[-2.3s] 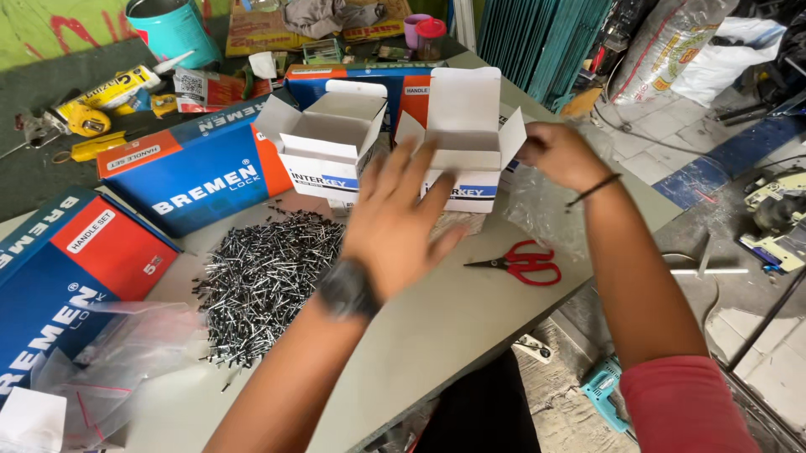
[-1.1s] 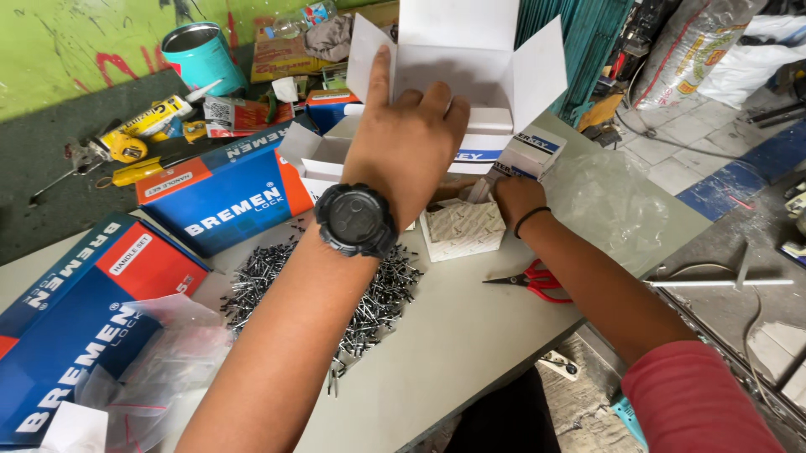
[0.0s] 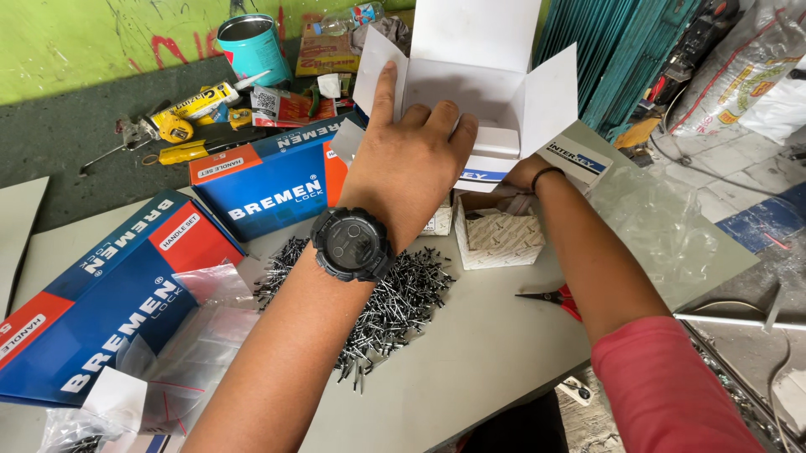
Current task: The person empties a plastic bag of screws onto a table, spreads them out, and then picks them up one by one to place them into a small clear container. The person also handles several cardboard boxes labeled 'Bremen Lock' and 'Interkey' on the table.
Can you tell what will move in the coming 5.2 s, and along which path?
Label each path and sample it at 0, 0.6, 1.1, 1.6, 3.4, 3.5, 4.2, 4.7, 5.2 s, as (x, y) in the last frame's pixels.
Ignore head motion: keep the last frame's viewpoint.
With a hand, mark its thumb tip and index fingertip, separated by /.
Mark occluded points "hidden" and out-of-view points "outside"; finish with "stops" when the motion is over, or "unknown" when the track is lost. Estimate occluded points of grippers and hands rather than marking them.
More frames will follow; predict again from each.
open white Interkey box with tall lid: (463, 123) (543, 158) (537, 125) (517, 137) (516, 193) stops
bundle of clear plastic bags: (514, 204) (715, 97) (518, 198) hidden hidden hidden hidden hidden hidden
pile of black and silver screws: (371, 302) (371, 302) (371, 302) (371, 302) (371, 302) (371, 302) (339, 292) (334, 300) (359, 297)
left hand: (437, 138)/(460, 120) (516, 166)/(527, 170) (510, 122)/(521, 118) (488, 143)/(503, 134) (244, 307)/(238, 260) (295, 289)/(289, 248) (361, 316)/(339, 281) (388, 312)/(371, 273) (245, 374)/(227, 348)
right hand: (495, 178)/(498, 160) (690, 112)/(702, 120) (508, 179)/(502, 136) (485, 116)/(462, 85) (366, 252)/(340, 225) (338, 273)/(320, 243) (378, 308)/(362, 274) (398, 275)/(375, 258) (280, 348)/(270, 332)

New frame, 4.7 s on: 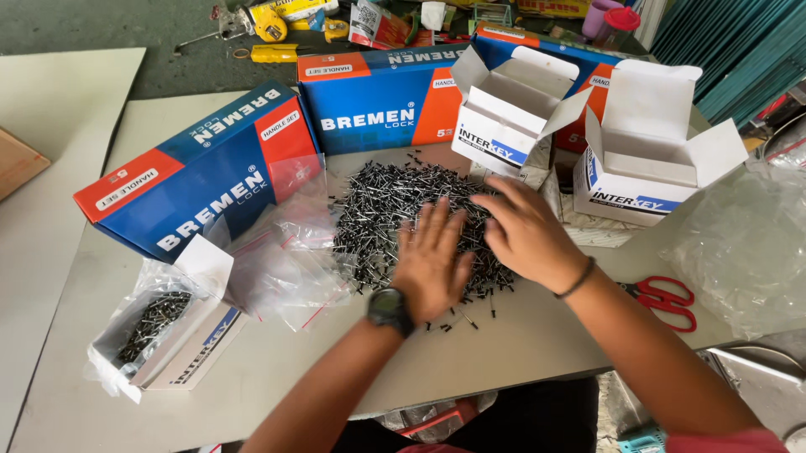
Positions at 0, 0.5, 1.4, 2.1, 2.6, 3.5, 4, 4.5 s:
pile of black and silver screws: (422, 229) (439, 234) (444, 230) (444, 230) (442, 230) (446, 225) stops
stack of clear zip bags with red seals: (287, 252) (282, 241) (279, 241) (291, 228) (284, 235) (286, 249) stops
left hand: (468, 255)/(459, 214) (312, 278)/(298, 250) (308, 268)/(282, 258) (293, 258)/(272, 250) (330, 271)/(297, 247) (485, 280)/(459, 204) (447, 245)/(444, 219) (410, 215)/(422, 192)
right hand: (489, 221)/(469, 199) (348, 263)/(340, 246) (375, 264)/(370, 260) (344, 275)/(341, 252) (423, 264)/(421, 258) (491, 243)/(484, 216) (452, 226)/(456, 210) (463, 205)/(461, 191)

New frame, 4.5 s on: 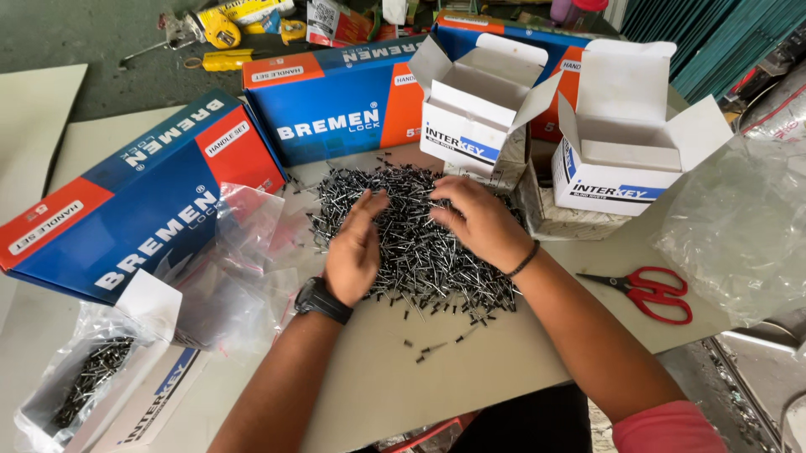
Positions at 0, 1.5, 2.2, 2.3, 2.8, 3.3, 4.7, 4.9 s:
stack of clear zip bags with red seals: (237, 277) (237, 277) (251, 253) (256, 252) (273, 265) (231, 281) stops
small clear zip bag: hidden hidden hidden hidden hidden (385, 292) (358, 258) (341, 255)
left hand: (378, 227)/(388, 200) (388, 254)/(383, 231) (260, 263)/(251, 255) (253, 257)/(252, 250) (270, 253)/(267, 251) (357, 247)/(375, 252) (363, 283)/(355, 233) (369, 288)/(377, 243)
right hand: (435, 211)/(431, 196) (450, 204)/(437, 195) (450, 205)/(440, 192) (457, 203)/(445, 185) (465, 192)/(459, 176) (393, 233)/(391, 240) (391, 254)/(393, 267) (381, 266)/(394, 277)

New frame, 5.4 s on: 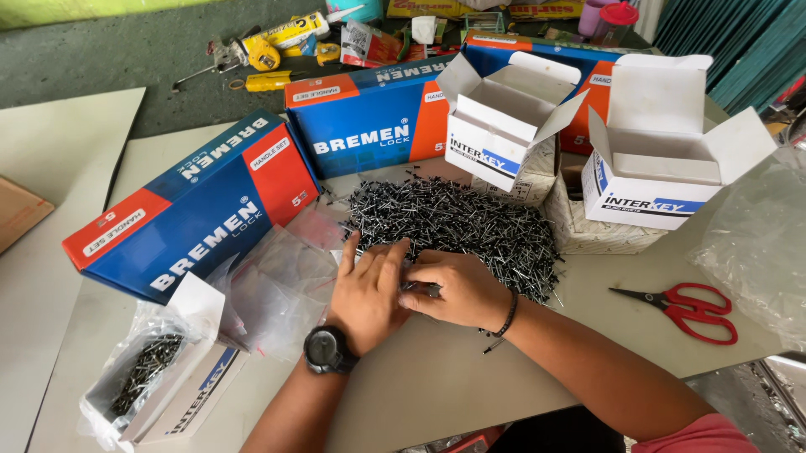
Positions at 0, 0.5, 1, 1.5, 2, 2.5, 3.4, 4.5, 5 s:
small clear zip bag: (405, 284) (385, 271) (331, 241) (375, 270) (378, 269) (377, 265) (373, 257) stops
left hand: (409, 292)/(406, 244) (409, 283)/(391, 253) (343, 237)/(330, 221) (394, 291)/(391, 247) (414, 297)/(387, 241) (406, 290)/(383, 249) (405, 276)/(378, 230) (403, 271)/(379, 235) (405, 272)/(382, 238)
right hand: (398, 296)/(405, 287) (418, 270)/(412, 261) (446, 242)/(444, 220) (397, 285)/(388, 271) (409, 287)/(387, 275) (437, 254)/(405, 249) (452, 217)/(447, 207) (451, 231)/(448, 231) (421, 219)/(413, 213)

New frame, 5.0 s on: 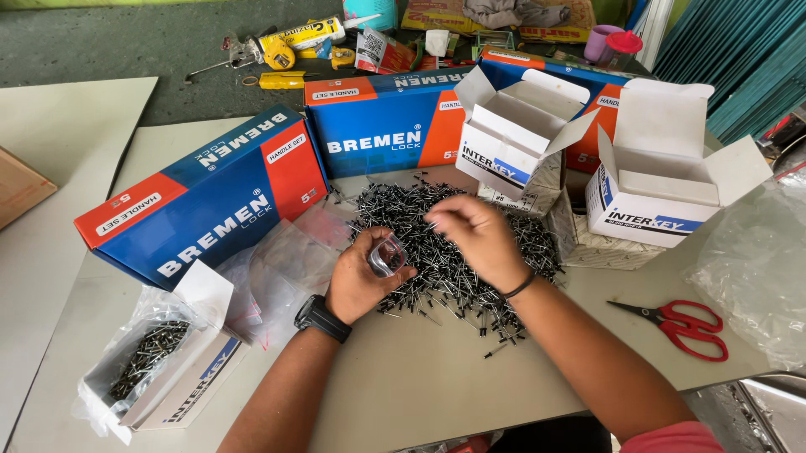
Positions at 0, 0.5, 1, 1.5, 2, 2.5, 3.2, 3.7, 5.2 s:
right hand: (434, 221)/(426, 215) (458, 240)/(456, 232) (460, 221)/(456, 215) (458, 216)/(456, 212) (453, 240)/(451, 227) (458, 216)/(452, 208) (458, 234)/(453, 233) (442, 228)/(433, 218) (463, 199)/(456, 197)

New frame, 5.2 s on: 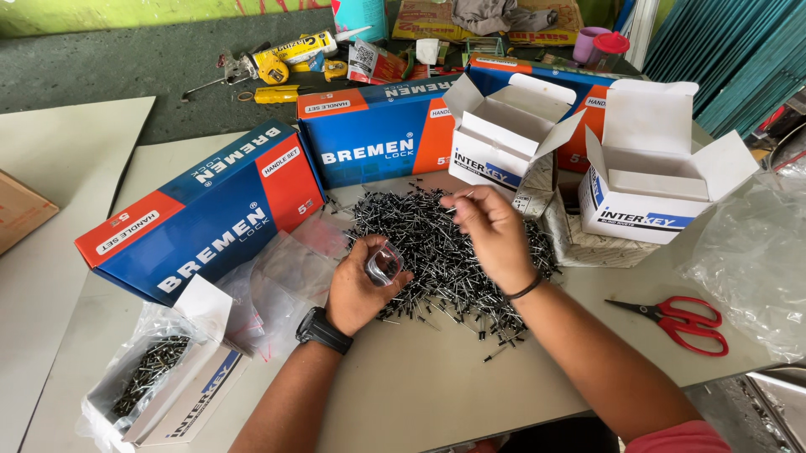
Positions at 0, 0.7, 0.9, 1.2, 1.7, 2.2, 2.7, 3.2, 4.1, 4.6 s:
small clear zip bag: (383, 264) (379, 263) (378, 260) (376, 260) (394, 241) (386, 239) stops
left hand: (411, 278)/(387, 244) (408, 275)/(382, 240) (406, 272)/(379, 240) (404, 272)/(376, 237) (418, 255)/(396, 217) (412, 253)/(386, 213) (409, 251)/(379, 207) (411, 258)/(391, 219) (414, 256)/(387, 213) (414, 255)/(388, 212)
right hand: (454, 206)/(446, 203) (455, 228)/(451, 230) (453, 218)/(448, 217) (431, 222)/(427, 217) (452, 242)/(451, 234) (442, 218)/(441, 213) (424, 222)/(421, 213) (443, 241)/(442, 235) (438, 228)/(435, 227) (413, 221)/(403, 212)

